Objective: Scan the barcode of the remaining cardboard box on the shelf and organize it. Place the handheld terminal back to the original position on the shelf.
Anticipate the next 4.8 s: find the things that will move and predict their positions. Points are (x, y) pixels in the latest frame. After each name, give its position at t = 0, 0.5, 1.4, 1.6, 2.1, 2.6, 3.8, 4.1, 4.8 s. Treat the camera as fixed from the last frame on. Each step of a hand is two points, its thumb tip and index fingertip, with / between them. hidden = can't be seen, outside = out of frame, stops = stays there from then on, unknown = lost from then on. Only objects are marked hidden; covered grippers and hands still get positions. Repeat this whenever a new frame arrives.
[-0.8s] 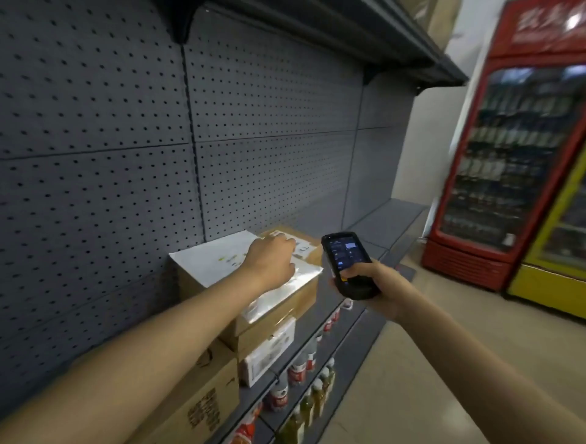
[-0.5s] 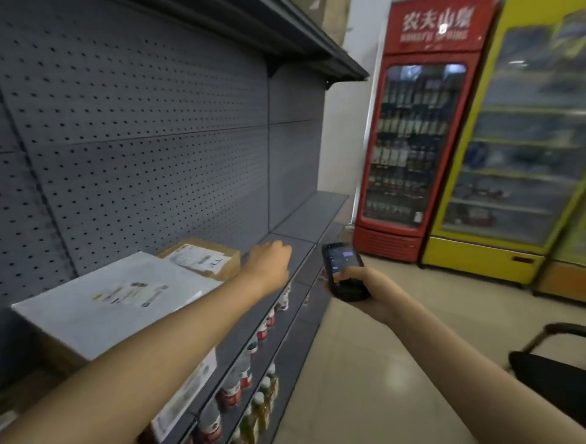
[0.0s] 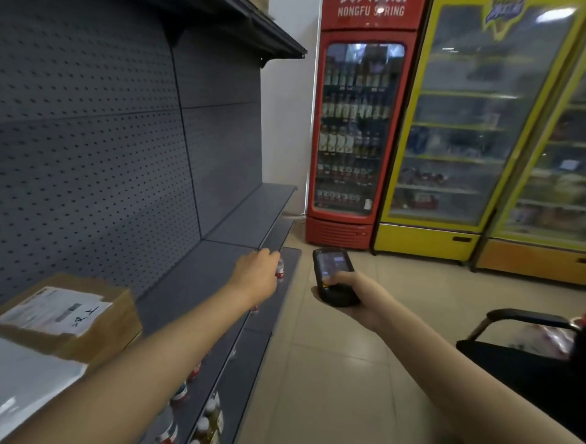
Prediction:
black handheld terminal: (335, 276) (343, 209) (339, 169) (333, 163) (328, 156) (310, 154) (282, 182) stops
left hand: (272, 271)/(275, 259) (297, 209)/(299, 203) (313, 174)/(313, 171) (307, 168)/(307, 167) (303, 161)/(303, 161) (290, 161)/(288, 161) (275, 181)/(272, 182) stops
right hand: (323, 284)/(322, 280) (334, 213)/(335, 211) (336, 171)/(334, 170) (330, 165)/(328, 164) (326, 157)/(323, 159) (310, 156)/(308, 158) (285, 183)/(279, 183) stops

